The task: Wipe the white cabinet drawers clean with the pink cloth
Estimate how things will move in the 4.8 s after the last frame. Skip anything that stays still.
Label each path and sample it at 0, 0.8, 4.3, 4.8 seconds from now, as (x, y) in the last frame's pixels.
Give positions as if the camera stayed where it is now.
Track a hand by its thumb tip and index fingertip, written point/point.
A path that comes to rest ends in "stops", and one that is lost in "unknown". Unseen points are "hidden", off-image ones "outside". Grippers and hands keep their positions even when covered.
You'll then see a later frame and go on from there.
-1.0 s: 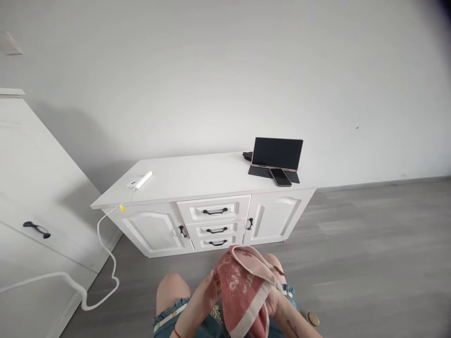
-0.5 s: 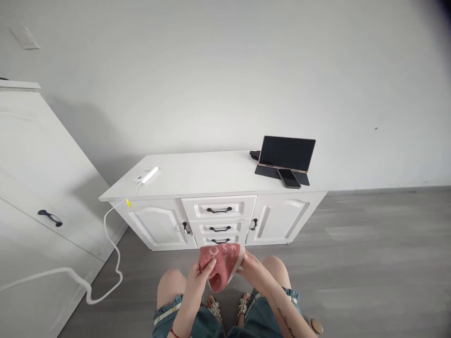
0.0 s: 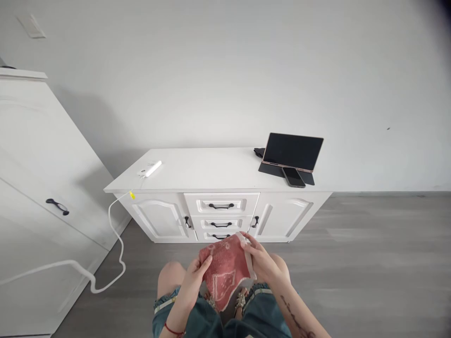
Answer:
pink cloth: (227, 269) (229, 282) hidden (238, 219)
white drawer with black handle: (221, 205) (221, 205) (222, 220) (218, 232)
left hand: (211, 255)/(214, 253) (220, 270)/(225, 260) (219, 233)/(217, 237) (220, 248)/(217, 253)
right hand: (242, 240)/(240, 233) (236, 291)/(231, 245) unknown

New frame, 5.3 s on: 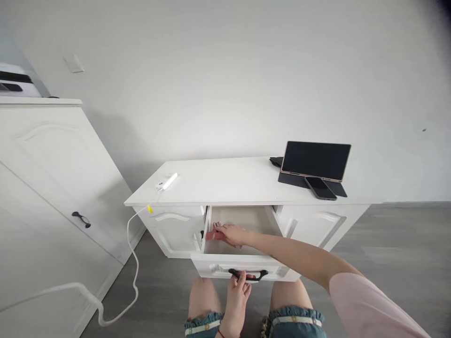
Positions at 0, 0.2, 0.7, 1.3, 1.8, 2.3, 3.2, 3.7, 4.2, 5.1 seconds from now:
pink cloth: (215, 234) (213, 249) (217, 226) (224, 220) (236, 250) (240, 229) (249, 226) hidden hidden (273, 253)
right hand: (223, 240)/(216, 233) (227, 259)/(220, 261) (226, 228)/(218, 230) (233, 227)/(226, 224) (249, 260)/(240, 257) (253, 234)/(242, 230) (267, 236)/(252, 227) unknown

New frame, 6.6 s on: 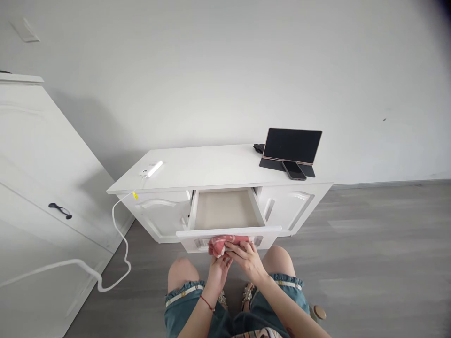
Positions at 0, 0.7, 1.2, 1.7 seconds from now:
pink cloth: (225, 245) (256, 245) (228, 246) (197, 247)
left hand: (225, 252)/(222, 249) (224, 248)/(222, 247) (220, 254)/(219, 250) (198, 277)/(196, 278)
right hand: (235, 255)/(224, 251) (256, 253)/(257, 245) unknown

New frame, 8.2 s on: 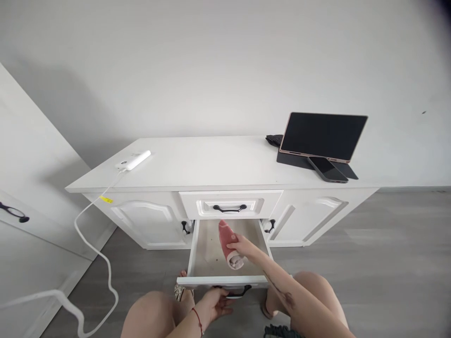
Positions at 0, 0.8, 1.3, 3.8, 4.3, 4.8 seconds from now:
pink cloth: (230, 244) (213, 250) (205, 253) hidden (237, 245) (238, 253)
left hand: (229, 295)/(226, 288) (229, 294)/(228, 290) (228, 294)/(229, 290) (230, 293)/(229, 289) (230, 293)/(227, 287) (230, 285)/(228, 280)

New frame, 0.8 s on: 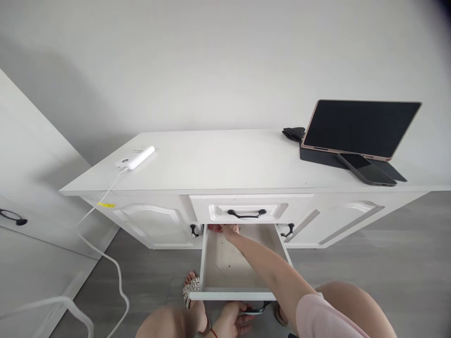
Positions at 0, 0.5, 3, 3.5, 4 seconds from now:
pink cloth: (226, 257) (216, 259) hidden (251, 250) (254, 261)
left hand: (246, 308)/(245, 304) (246, 308)/(246, 303) (248, 307)/(246, 302) (248, 307)/(244, 299) (247, 297)/(244, 292)

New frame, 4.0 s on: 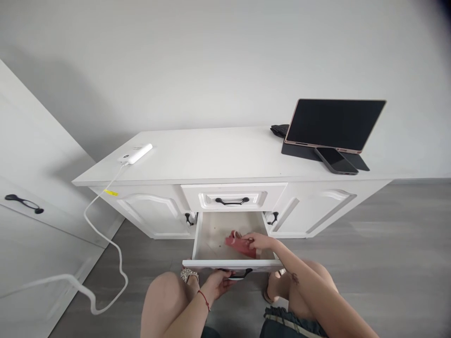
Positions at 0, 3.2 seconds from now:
pink cloth: (240, 244) (261, 245)
white drawer with black handle: (234, 252) (233, 233)
left hand: (232, 273)/(230, 269) (230, 243)/(224, 246)
right hand: (252, 248)/(240, 245) (252, 245)/(257, 242)

